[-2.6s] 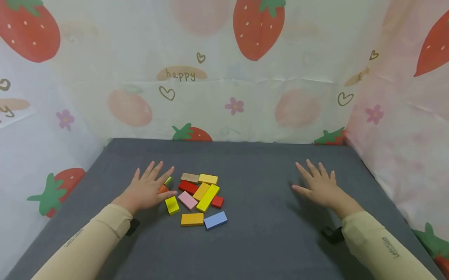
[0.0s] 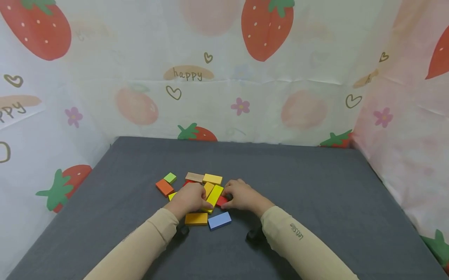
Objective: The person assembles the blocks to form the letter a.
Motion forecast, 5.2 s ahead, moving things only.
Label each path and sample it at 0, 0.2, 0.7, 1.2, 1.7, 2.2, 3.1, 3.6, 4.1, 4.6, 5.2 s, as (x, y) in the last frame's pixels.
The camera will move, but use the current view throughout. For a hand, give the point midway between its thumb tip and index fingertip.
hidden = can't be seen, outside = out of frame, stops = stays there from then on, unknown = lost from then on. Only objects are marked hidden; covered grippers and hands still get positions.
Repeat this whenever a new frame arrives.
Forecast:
long yellow block: (213, 198) (214, 198) (215, 197) (216, 198) (214, 198) (217, 193) (257, 185) (272, 192) (276, 195) stops
small red square block: (222, 201) (222, 202) (223, 201) (223, 201) (222, 201) (225, 202) (272, 197) (284, 204) (283, 209) (279, 214) (280, 215)
left hand: (206, 202) (208, 202) (209, 194) (214, 195) (211, 197) (212, 192) (250, 185) (265, 191) (268, 194) (266, 195) (264, 205)
right hand: (219, 199) (219, 199) (220, 199) (220, 199) (219, 200) (222, 197) (266, 191) (276, 197) (277, 202) (275, 207) (277, 210)

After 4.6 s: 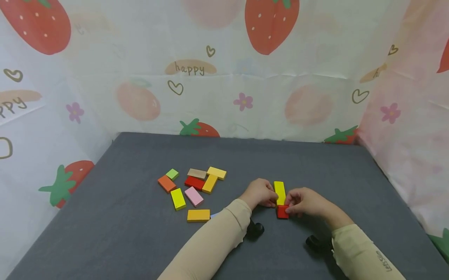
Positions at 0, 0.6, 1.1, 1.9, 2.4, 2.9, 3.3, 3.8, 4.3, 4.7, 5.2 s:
blue block: (224, 217) (224, 217) (224, 217) (224, 217) (224, 217) (224, 217) (224, 217) (224, 217) (225, 214) (225, 215) (230, 206)
left hand: (270, 193) (267, 202) (262, 200) (268, 212) (269, 210) (257, 201) (237, 193) (223, 205) (223, 212) (223, 214) (227, 205)
right hand: (278, 204) (280, 207) (281, 211) (280, 211) (280, 210) (279, 195) (275, 191) stops

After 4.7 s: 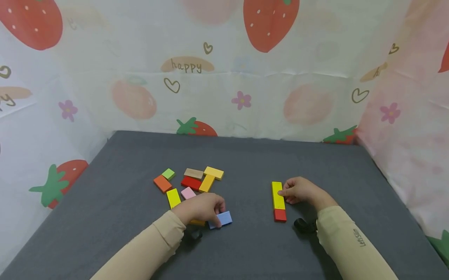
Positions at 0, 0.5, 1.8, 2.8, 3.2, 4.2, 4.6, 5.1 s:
blue block: (221, 219) (226, 209) (259, 181) stops
left hand: (220, 215) (224, 206) (252, 178) (255, 178) (256, 179) (232, 170) (220, 178) (205, 192)

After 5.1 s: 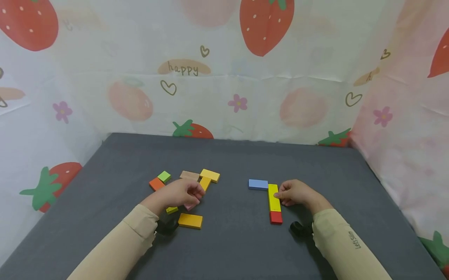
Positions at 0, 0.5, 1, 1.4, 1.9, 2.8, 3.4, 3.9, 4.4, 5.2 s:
orange-yellow block: (190, 221) (190, 221) (190, 222) (191, 226) (192, 227) (205, 203) (225, 185) (235, 183) (238, 181) (240, 182)
left hand: (201, 195) (194, 204) (194, 215) (194, 219) (193, 221) (203, 198) (223, 182) (232, 178) (234, 177) (235, 180)

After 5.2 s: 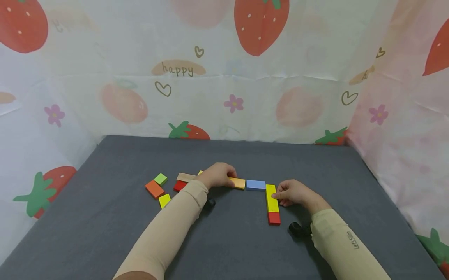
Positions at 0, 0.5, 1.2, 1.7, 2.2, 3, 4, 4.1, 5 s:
pale yellow block: (201, 173) (201, 173) (201, 173) (201, 173) (201, 173) (207, 178) (210, 176) (211, 176) (236, 197)
left hand: (232, 181) (233, 182) (235, 182) (227, 175) (213, 171) (206, 174) (208, 172) (210, 172) (232, 189)

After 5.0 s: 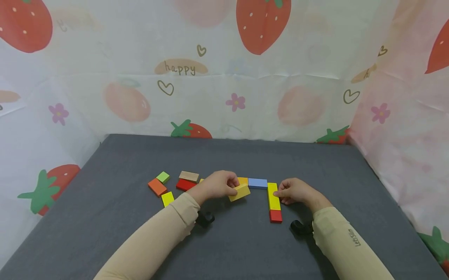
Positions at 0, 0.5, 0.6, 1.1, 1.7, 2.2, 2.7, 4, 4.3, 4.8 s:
pale yellow block: (239, 192) (257, 208) (260, 213) (271, 230) (276, 234) stops
left hand: (234, 187) (251, 202) (254, 207) (263, 221) (266, 227) (267, 234) (268, 236) (255, 219) (241, 203) (217, 180)

